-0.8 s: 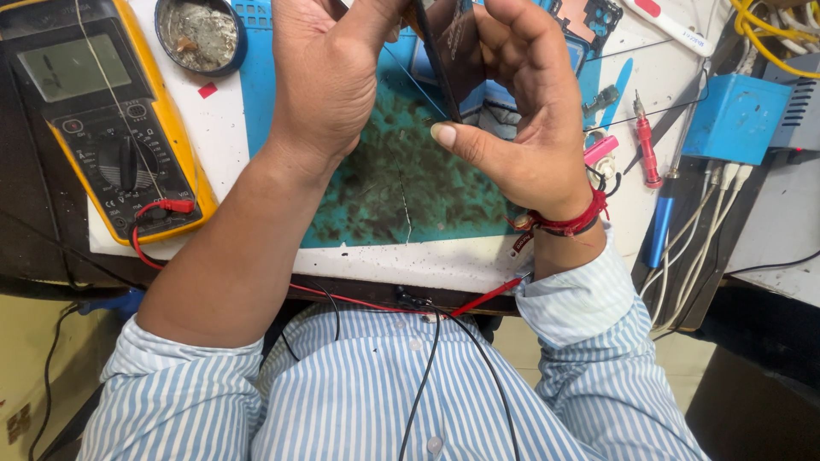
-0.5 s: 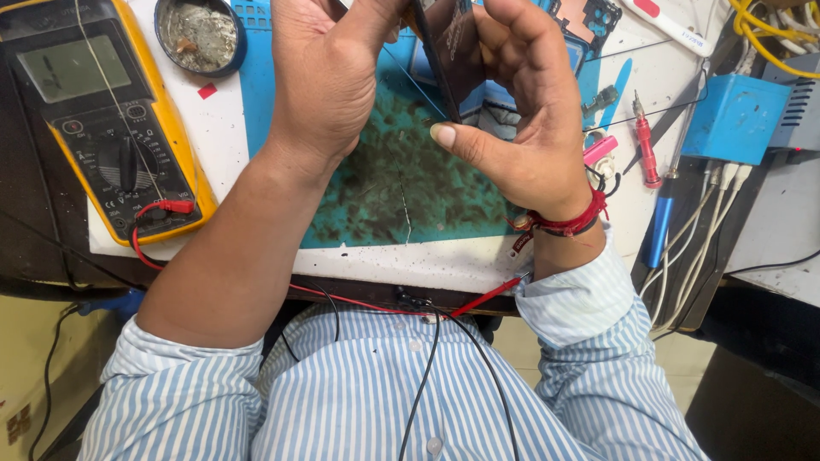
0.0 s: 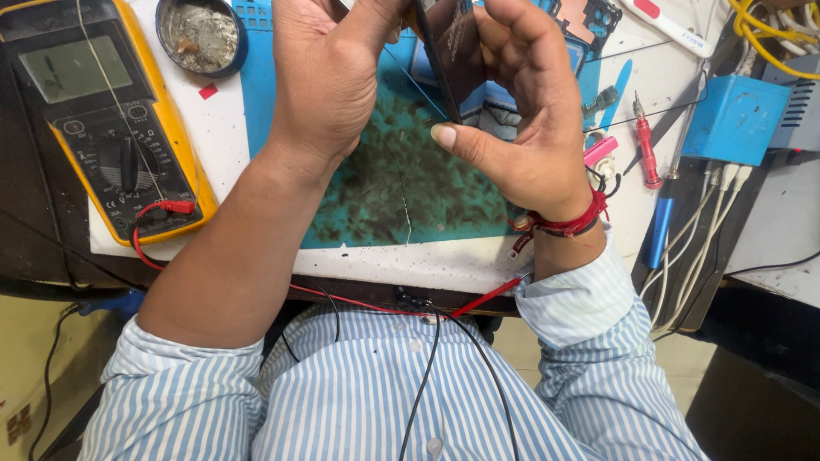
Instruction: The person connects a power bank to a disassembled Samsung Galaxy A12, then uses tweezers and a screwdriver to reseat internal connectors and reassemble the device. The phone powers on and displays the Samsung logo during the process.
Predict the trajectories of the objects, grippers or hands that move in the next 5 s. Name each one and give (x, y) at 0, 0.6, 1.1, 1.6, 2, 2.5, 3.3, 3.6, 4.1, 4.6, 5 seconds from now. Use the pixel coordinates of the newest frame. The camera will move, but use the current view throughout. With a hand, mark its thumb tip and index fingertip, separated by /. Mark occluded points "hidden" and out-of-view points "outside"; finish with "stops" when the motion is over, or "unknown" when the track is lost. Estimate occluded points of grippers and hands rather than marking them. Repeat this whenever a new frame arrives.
left hand: outside/(404, 14) outside/(405, 15) outside/(406, 14) outside/(404, 19) outside/(407, 15) outside/(408, 13) outside/(407, 10) outside/(408, 6) outside outside outside

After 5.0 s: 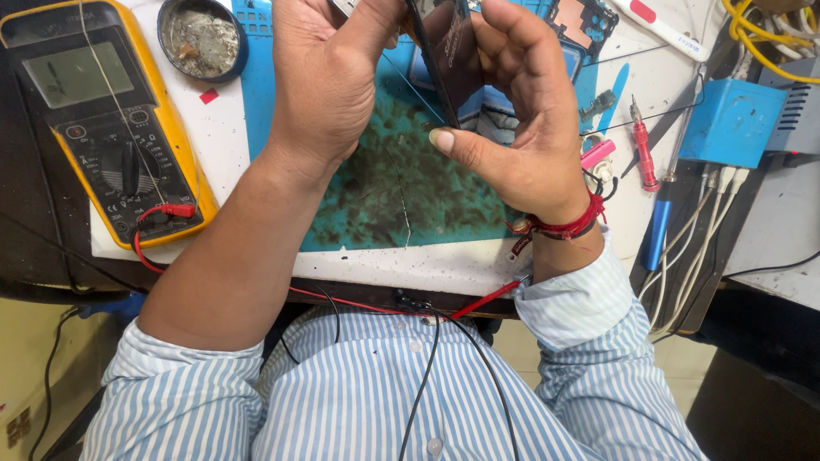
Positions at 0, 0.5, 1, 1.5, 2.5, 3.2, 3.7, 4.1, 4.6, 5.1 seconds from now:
Samsung Galaxy A12 phone: (443, 47) (432, 43) (395, 59) (419, 109) (471, 51) (499, 61) (488, 57) stops
small dark circuit board: hidden hidden hidden hidden hidden (576, 136) (576, 136) (576, 136) (562, 122) (583, 107)
left hand: outside outside outside/(408, 11) outside/(487, 37) (436, 9)/outside (437, 43)/(409, 22) (465, 102)/(443, 71) (369, 268)/(370, 248) (357, 267)/(358, 250) (364, 265)/(366, 251)
right hand: (434, 141)/(492, 17) (431, 137)/(493, 21) (393, 156)/(470, 37) (426, 125)/(523, 13) (524, 54)/(516, 29) unknown

